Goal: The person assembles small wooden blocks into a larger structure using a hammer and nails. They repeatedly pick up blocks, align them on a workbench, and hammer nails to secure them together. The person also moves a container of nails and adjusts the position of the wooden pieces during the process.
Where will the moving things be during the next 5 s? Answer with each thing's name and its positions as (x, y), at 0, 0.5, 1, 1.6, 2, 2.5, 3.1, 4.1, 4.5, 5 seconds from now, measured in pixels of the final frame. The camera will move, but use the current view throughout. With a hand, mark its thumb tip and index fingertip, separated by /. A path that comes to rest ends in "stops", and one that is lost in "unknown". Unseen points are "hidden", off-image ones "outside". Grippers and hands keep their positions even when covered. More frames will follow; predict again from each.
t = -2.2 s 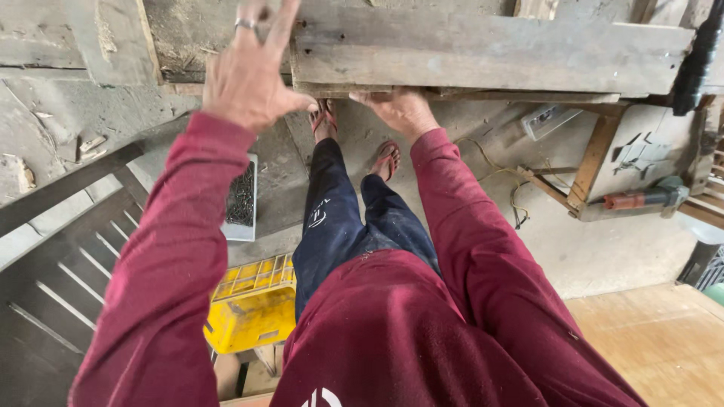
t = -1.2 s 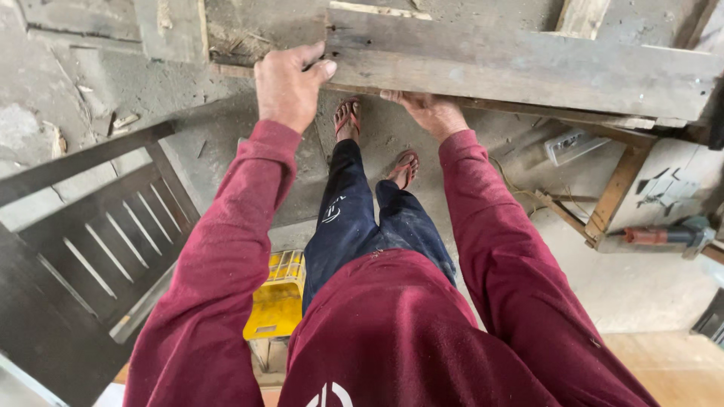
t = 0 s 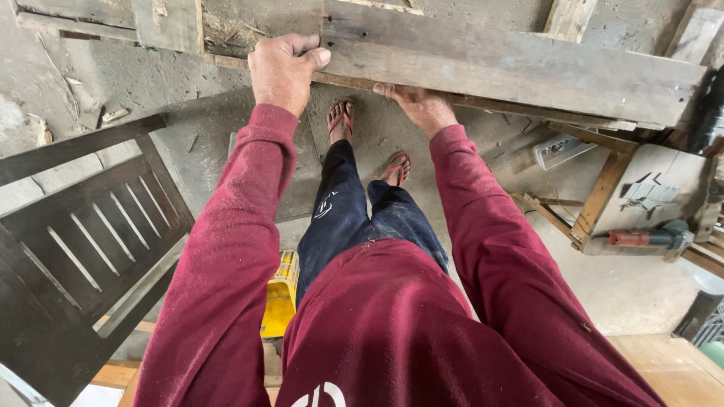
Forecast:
claw hammer with black grip: (709, 111) (709, 111) (709, 111) (709, 111) (709, 111) (709, 111) outside (435, 121) (430, 121) (430, 128)
grey wooden plank assembly: (515, 66) (512, 63) (508, 57) (512, 55) (523, 61) (564, 64) (501, 66) stops
left hand: (326, 54)/(315, 38) (324, 56)/(314, 44) (324, 50)/(315, 47) (322, 40)/(314, 22) (328, 48)/(327, 47) (424, 25)/(418, 15) (391, 49)/(376, 58) (393, 59)/(392, 45) stops
right hand: (404, 93)/(377, 87) (380, 101)/(418, 75) (355, 69)/(359, 32) (356, 61)/(366, 26) (368, 58)/(378, 24) (478, 44)/(484, 14) outside (426, 180)/(433, 168) (421, 175)/(425, 168) (428, 188)/(430, 185)

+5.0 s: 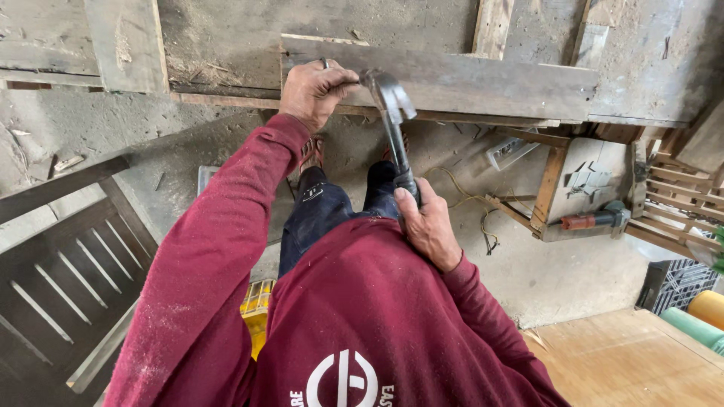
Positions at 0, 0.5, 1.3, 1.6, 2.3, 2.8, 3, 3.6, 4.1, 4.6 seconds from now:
claw hammer with black grip: (397, 141) (416, 147) (408, 145) (402, 142) (408, 145) (408, 146) (410, 146) (424, 191) (401, 170) (421, 207)
grey wooden plank assembly: (443, 83) (443, 83) (461, 77) (459, 84) (458, 81) (458, 80) (461, 80) (456, 82) stops
left hand: (358, 88)/(358, 77) (354, 86)/(354, 78) (340, 100)/(341, 18) (320, 109)/(328, 39) unknown
right hand: (402, 194)/(403, 192) (415, 191)/(414, 198) (405, 186)/(404, 191) (405, 185)/(406, 192) (408, 184)/(406, 190) (408, 184)/(407, 190) (408, 184)/(407, 190) (422, 221)/(422, 230) (403, 185)/(398, 192) (429, 215)/(418, 226)

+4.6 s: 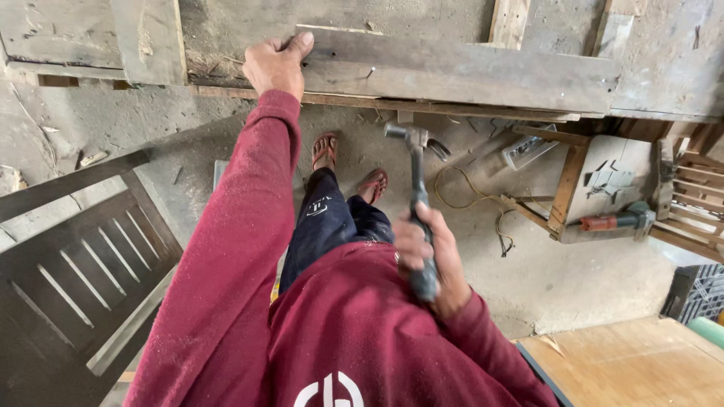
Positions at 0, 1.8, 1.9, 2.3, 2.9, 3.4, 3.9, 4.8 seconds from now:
claw hammer with black grip: (419, 198) (472, 88) (679, 194) (439, 109) (522, 75) (411, 133) (342, 117) (333, 133)
grey wooden plank assembly: (458, 72) (441, 80) stops
left hand: (308, 33)/(297, 39) outside outside outside outside outside (245, 159)/(234, 157) (231, 232)/(226, 231)
right hand: (422, 204)/(410, 214) (463, 162)/(462, 156) (559, 192)/(519, 176) (451, 173)/(448, 180) (482, 157)/(454, 159) (401, 167)/(401, 171) (358, 169)/(366, 165) (332, 179)/(346, 182)

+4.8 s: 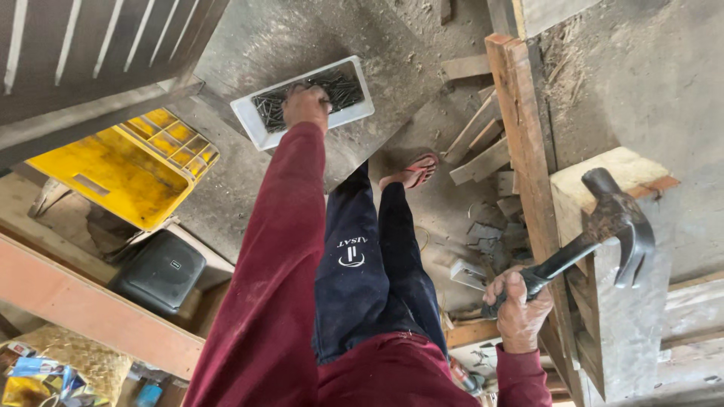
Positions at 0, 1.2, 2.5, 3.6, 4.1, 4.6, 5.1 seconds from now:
claw hammer with black grip: (566, 258) (564, 254) (654, 353) (682, 384) outside outside outside
small metal nail: hidden hidden (640, 198) (619, 190) stops
left hand: (327, 106)/(325, 100) (309, 86)/(306, 82) (668, 230)/(675, 222) (626, 114)/(647, 77) (589, 119)/(592, 82) stops
right hand: (514, 273)/(509, 277) (509, 269)/(506, 262) (568, 340)/(559, 333) (587, 360)/(573, 349) outside outside outside

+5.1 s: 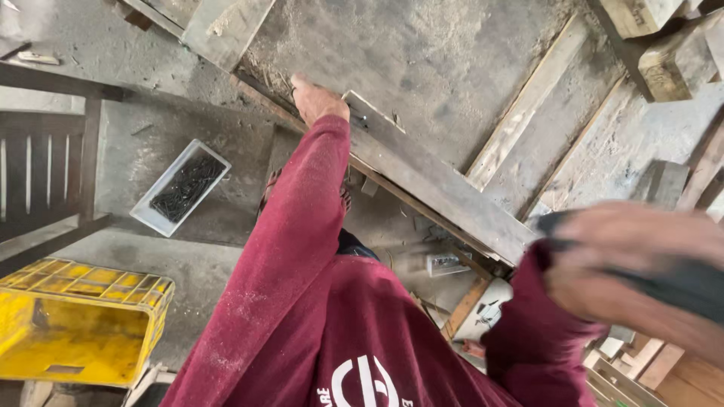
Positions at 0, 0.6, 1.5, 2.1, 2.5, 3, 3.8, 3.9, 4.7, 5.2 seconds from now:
claw hammer with black grip: (679, 288) (649, 254) (479, 242) (586, 252) (551, 293) stops
grey wooden plank assembly: (436, 184) (436, 184) (436, 184) (478, 207) (476, 204) (466, 201) stops
left hand: (322, 92)/(304, 79) (315, 94)/(297, 78) (395, 97)/(394, 80) (472, 231)/(502, 192) (470, 227)/(494, 190) (464, 232)/(489, 197) (461, 237)/(490, 206) (461, 236)/(495, 204) (435, 218)/(469, 188) (434, 219)/(470, 187)
right hand: (542, 243)/(525, 223) (562, 260)/(548, 220) (454, 271)/(444, 269) (561, 267)/(573, 269) (527, 291)/(533, 286) (452, 232)/(462, 218) (448, 234)/(460, 215) (442, 233)/(455, 217) (442, 229)/(460, 216) (444, 229)/(462, 214)

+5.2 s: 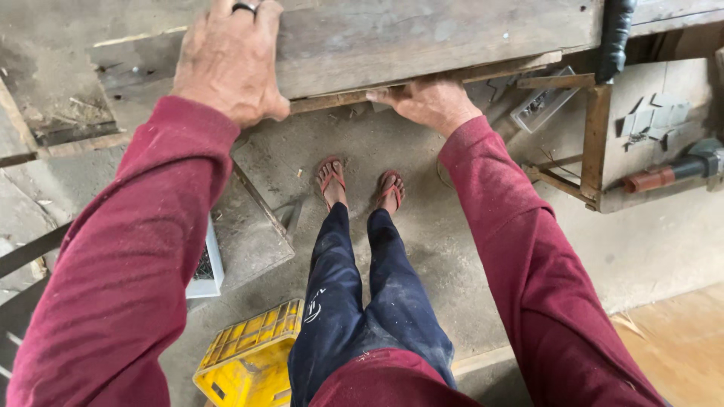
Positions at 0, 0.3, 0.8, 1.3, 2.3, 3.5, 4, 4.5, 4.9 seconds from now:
grey wooden plank assembly: (356, 43) (359, 48) (366, 51) (366, 52) (371, 51) (351, 59) (352, 51) (350, 61) (350, 61)
left hand: (284, 106)/(265, 13) (318, 123)/outside (390, 96)/outside (392, 87)/outside (389, 90)/outside unknown
right hand: (373, 97)/(391, 54) (375, 99)/(391, 57) (381, 106)/(412, 76) (394, 88)/(403, 64) (394, 90)/(406, 68) (286, 187)/(286, 136) (254, 134)/(271, 108) (281, 163)/(278, 128) (389, 123)/(419, 79)

